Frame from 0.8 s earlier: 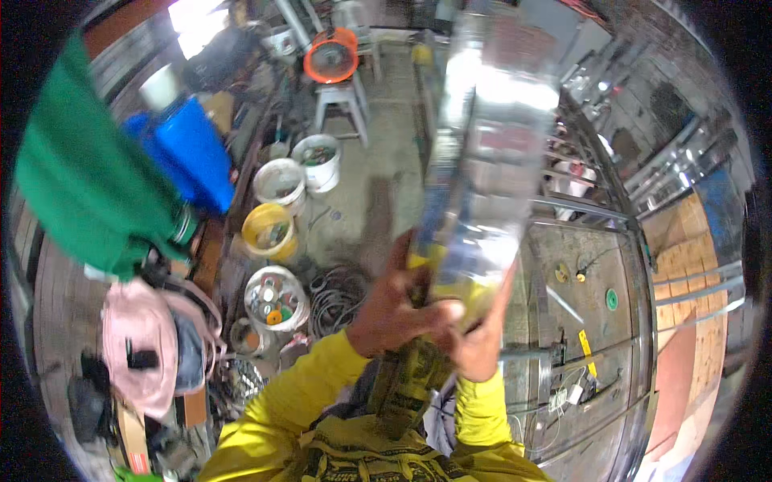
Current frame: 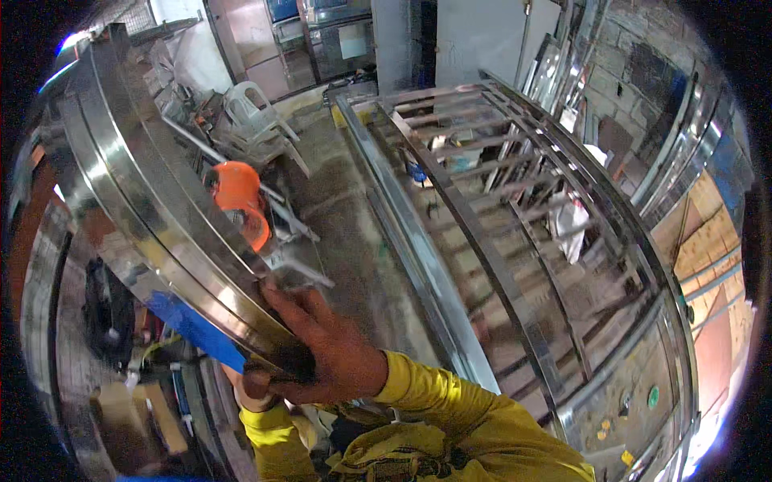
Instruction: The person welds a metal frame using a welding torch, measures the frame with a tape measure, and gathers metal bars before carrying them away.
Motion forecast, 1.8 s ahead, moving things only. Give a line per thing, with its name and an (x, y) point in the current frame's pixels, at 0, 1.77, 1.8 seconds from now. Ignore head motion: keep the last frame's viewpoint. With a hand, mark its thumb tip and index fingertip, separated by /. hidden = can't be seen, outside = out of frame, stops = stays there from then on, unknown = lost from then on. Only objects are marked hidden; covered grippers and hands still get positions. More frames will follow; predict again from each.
bundle of shiny metal bars: (169, 217) (328, 22) (334, 25)
left hand: (266, 369)/(242, 316) (324, 34)/(324, 37) (329, 34)/(329, 36)
right hand: (278, 385)/(270, 280) (323, 31)/(335, 25) (327, 33)/(340, 27)

